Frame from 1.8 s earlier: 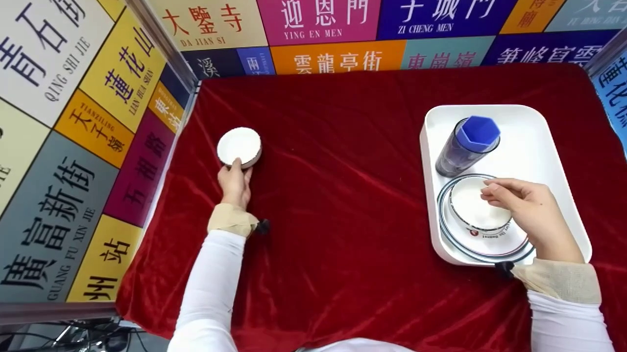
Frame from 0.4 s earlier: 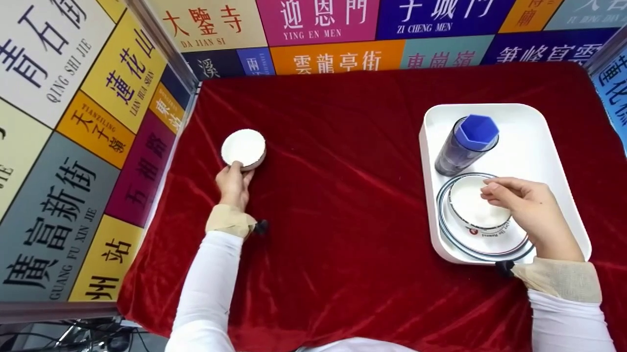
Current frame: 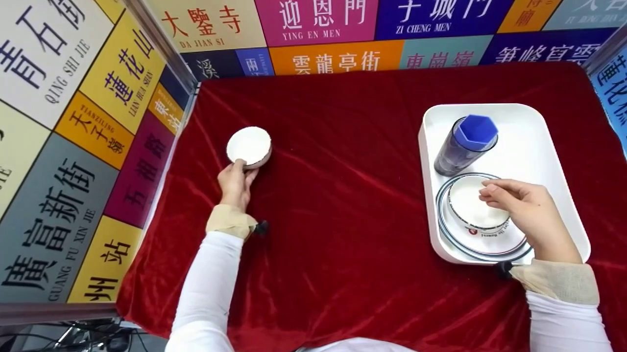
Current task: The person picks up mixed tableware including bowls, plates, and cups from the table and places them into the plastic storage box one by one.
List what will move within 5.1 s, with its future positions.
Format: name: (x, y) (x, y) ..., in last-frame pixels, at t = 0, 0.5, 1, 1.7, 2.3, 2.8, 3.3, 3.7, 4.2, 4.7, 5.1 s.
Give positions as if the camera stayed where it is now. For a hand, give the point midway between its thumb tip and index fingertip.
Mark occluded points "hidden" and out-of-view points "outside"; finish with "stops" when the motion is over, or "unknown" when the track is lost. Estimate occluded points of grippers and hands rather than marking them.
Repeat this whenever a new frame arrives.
small white bowl with patterned rim: (249, 148) (256, 147) (265, 145) (280, 146) (295, 150) (308, 154) (319, 156) (328, 160) (339, 163) (351, 166) (356, 168)
left hand: (252, 156) (257, 155) (264, 154) (276, 154) (289, 155) (300, 157) (311, 160) (319, 162) (329, 164) (339, 165) (344, 168)
right hand: (487, 182) (487, 182) (485, 184) (484, 183) (481, 182) (479, 183) (477, 183) (475, 184) (471, 183) (467, 184) (463, 184)

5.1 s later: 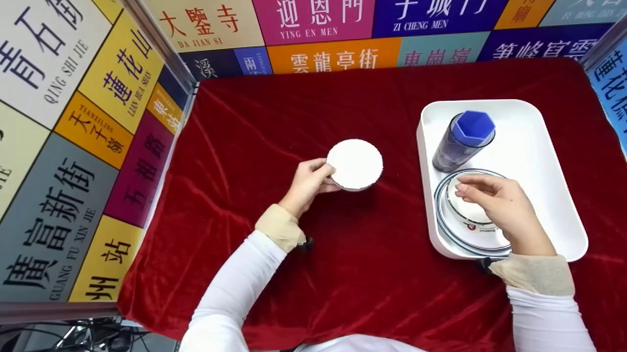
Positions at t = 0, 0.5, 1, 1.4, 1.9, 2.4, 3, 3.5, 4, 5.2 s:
small white bowl with patterned rim: (355, 165) (366, 168) (371, 169) (376, 173) (393, 177) (401, 179) (411, 181) (416, 181) (420, 182) (430, 183)
left hand: (343, 166) (352, 165) (357, 166) (363, 169) (378, 171) (386, 173) (396, 174) (401, 174) (405, 175) (411, 175)
right hand: (461, 180) (458, 178) (451, 178) (449, 176) (446, 172) (445, 171) (443, 173) (439, 172) (442, 172) (453, 167)

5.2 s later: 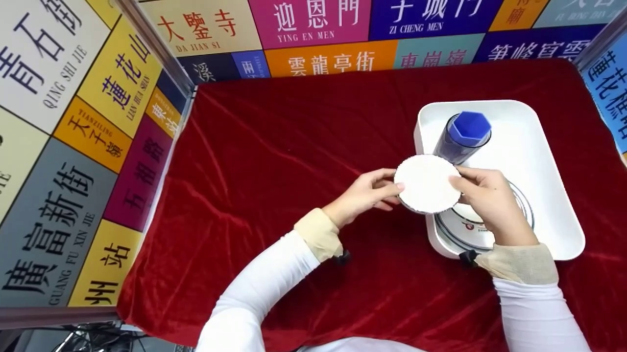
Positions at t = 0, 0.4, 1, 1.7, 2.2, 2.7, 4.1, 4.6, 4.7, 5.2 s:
small white bowl with patterned rim: (428, 184) (436, 186) (453, 188) (470, 190) (476, 193) (481, 194) stops
left hand: (408, 176) (407, 176) (417, 186) (433, 201) (442, 213) (443, 223) stops
right hand: (451, 167) (459, 168) (478, 170) (499, 171) (507, 173) (512, 176) (509, 182) stops

